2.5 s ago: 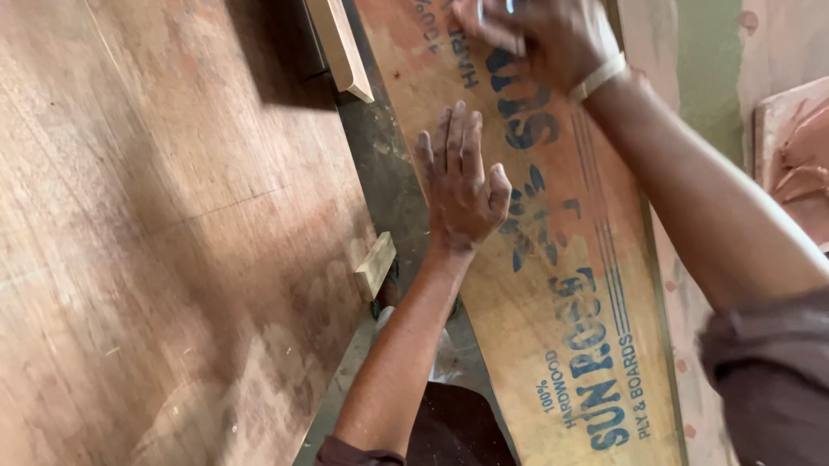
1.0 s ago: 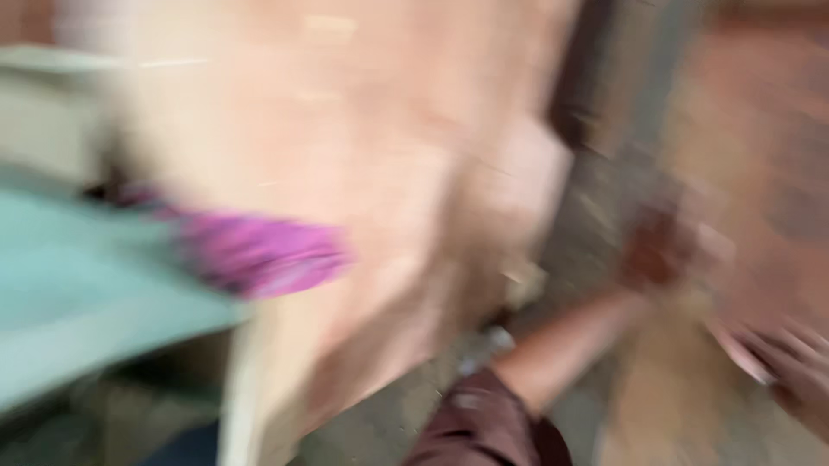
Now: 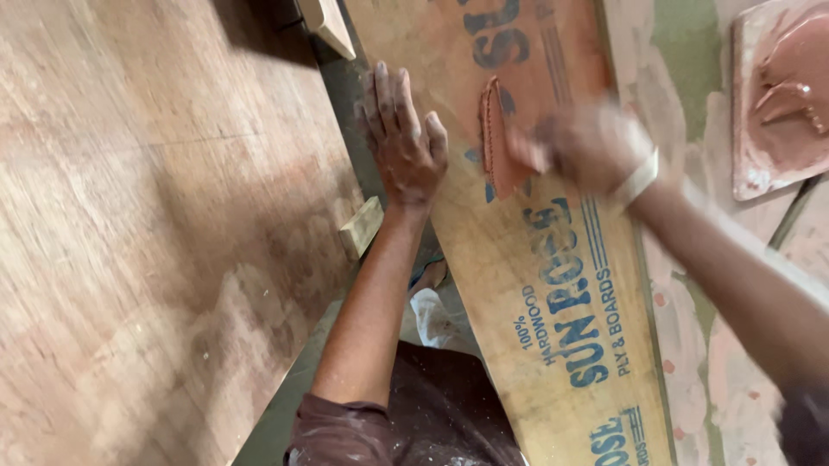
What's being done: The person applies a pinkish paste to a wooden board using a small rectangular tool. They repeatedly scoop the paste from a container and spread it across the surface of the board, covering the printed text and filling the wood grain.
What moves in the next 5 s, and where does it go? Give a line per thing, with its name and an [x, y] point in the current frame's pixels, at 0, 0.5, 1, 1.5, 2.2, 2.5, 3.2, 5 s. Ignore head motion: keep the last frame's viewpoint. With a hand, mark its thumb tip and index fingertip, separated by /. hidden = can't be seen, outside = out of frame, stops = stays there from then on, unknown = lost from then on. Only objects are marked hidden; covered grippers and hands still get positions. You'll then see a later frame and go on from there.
small rectangular putty scraper: [521, 150] [486, 85] [789, 152] outside [775, 135] [747, 104] outside hidden
left hand: [427, 111]/[400, 70] [424, 107]/[398, 67] [560, 190]/[560, 142] [626, 239]/[638, 197] [624, 243]/[634, 198] [624, 241]/[635, 194] [432, 121]/[375, 94] [443, 125]/[390, 99]
right hand: [541, 152]/[545, 144] [498, 92]/[500, 90] [792, 181]/[788, 161] outside [779, 141]/[777, 121] [755, 108]/[755, 99] outside unknown

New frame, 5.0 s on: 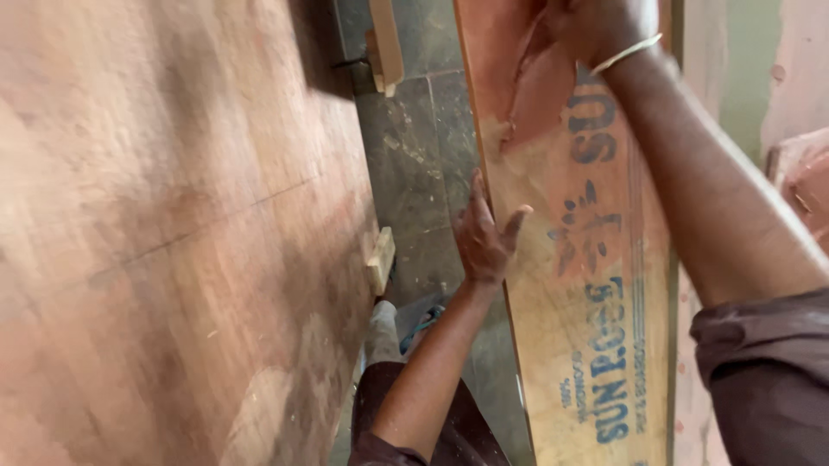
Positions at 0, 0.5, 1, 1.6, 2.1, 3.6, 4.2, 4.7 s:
small rectangular putty scraper: hidden [552, 125] [552, 183] [552, 240] [534, 184] [576, 309] [538, 312] [564, 389]
left hand: [527, 211]/[473, 175] [473, 249]/[495, 234] [457, 250]/[485, 240] [455, 295]/[481, 277] [459, 303]/[476, 284] [471, 349]/[482, 320] [463, 365]/[475, 338] [473, 368]/[485, 345]

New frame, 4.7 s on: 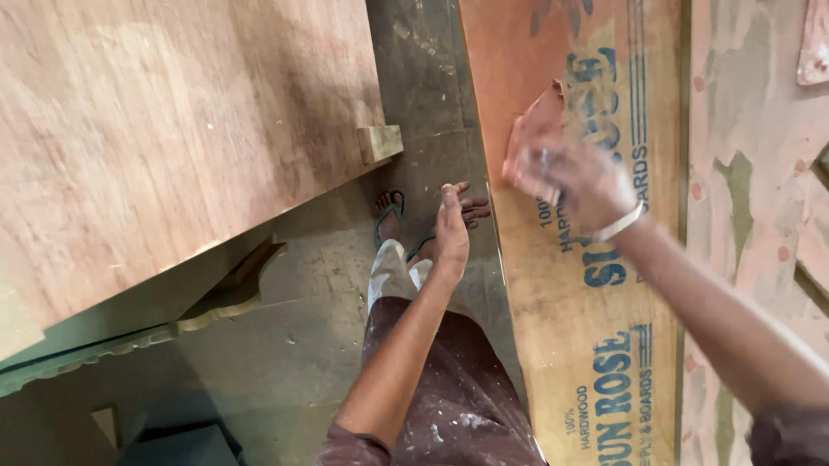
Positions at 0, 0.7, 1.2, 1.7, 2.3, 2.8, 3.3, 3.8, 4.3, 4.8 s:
small rectangular putty scraper: [531, 168] [506, 260] outside outside outside [657, 9] outside [613, 78] [654, 72] [642, 102]
left hand: [445, 186]/[468, 182] [425, 186]/[446, 179] [642, 139]/[631, 95] [689, 148]/[697, 94] [689, 157]/[698, 104] [625, 162]/[629, 131] [531, 146]/[512, 111] [555, 159]/[533, 119] [624, 206]/[612, 161] [616, 204]/[603, 158]
right hand: [545, 176]/[515, 163] [524, 260]/[515, 244] outside outside outside [679, 45]/[663, 10] [652, 19]/outside [630, 97]/[603, 78] [670, 90]/[643, 54] [668, 108]/[655, 95]

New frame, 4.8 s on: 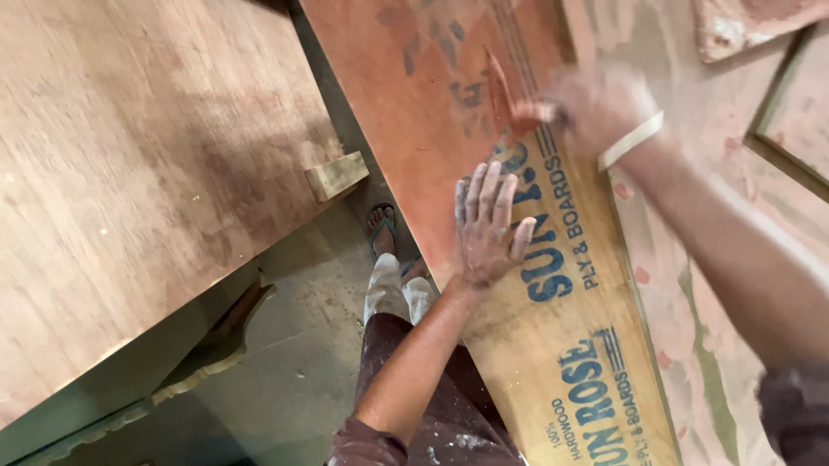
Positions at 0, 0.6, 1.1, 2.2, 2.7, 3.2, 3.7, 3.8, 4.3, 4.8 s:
small rectangular putty scraper: [535, 113] [553, 242] [517, 43] [495, 36] [562, 289] [511, 272] [521, 271] [518, 219] [487, 280] [584, 297]
left hand: [531, 219]/[508, 176] [529, 220]/[502, 176] [531, 220]/[504, 175] [526, 226]/[500, 179] [502, 240]/[475, 195] [450, 242]/[416, 207] [436, 253]/[404, 220] [436, 253]/[404, 221] [429, 257]/[393, 225] [477, 295]/[446, 247]
right hand: [561, 114]/[547, 103] [570, 236]/[545, 207] [540, 72]/[546, 64] [531, 65]/[505, 40] [583, 290]/[557, 269] [532, 259]/[509, 232] [535, 264]/[516, 246] [534, 227]/[516, 209] [505, 283]/[486, 271] [542, 254]/[553, 235]

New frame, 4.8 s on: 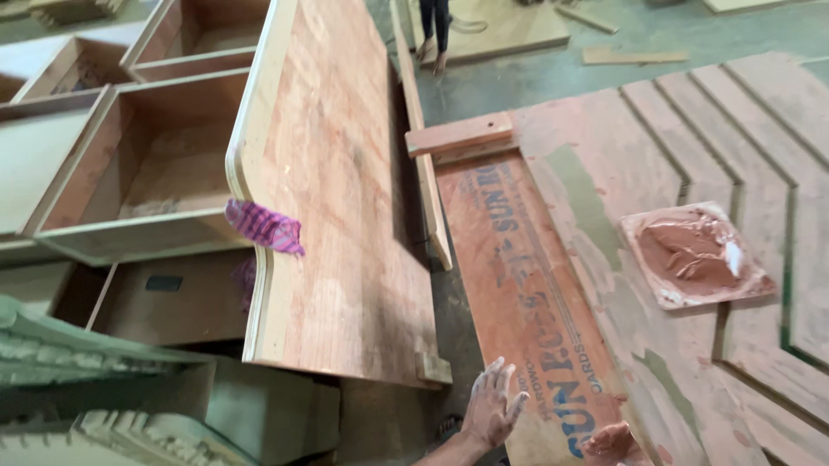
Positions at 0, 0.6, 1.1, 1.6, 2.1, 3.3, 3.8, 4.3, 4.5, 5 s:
small rectangular putty scraper: [609, 443] outside outside outside outside [600, 446] outside [588, 369] outside outside
left hand: [524, 396]/[507, 366] [589, 404]/[591, 409] outside [668, 326]/[662, 345] [761, 212]/[764, 239] [644, 345]/[627, 360] [615, 345]/[603, 354] [629, 334]/[622, 346] [627, 350]/[618, 361] [635, 377]/[626, 387]
right hand: [574, 399]/[580, 387] [612, 461]/[625, 454] outside outside outside [581, 432]/[602, 428] outside [584, 381]/[592, 373] outside outside

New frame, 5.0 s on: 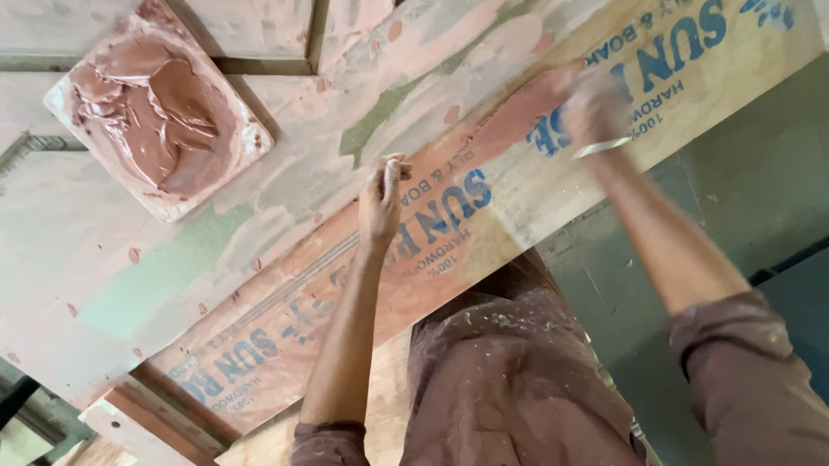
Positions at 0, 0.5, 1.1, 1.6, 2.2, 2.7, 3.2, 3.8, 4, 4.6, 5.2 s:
small rectangular putty scraper: [567, 80] [454, 176] [536, 119] [559, 57] outside outside outside [615, 27] [615, 65] [704, 21] [755, 46]
left hand: [392, 167]/[402, 162] [403, 140]/[413, 136] [490, 92]/[494, 94] [459, 121]/[467, 122] [566, 54]/[554, 46] [605, 24]/outside [609, 15]/outside [602, 12]/outside [601, 15]/outside [599, 21]/outside [606, 14]/outside
right hand: [570, 101]/[568, 99] [468, 175]/[468, 169] [562, 108]/[553, 94] [571, 66]/[577, 62] outside outside outside [619, 42]/[633, 27] [622, 72]/[629, 68] [706, 40]/[690, 25] [741, 56]/[765, 33]

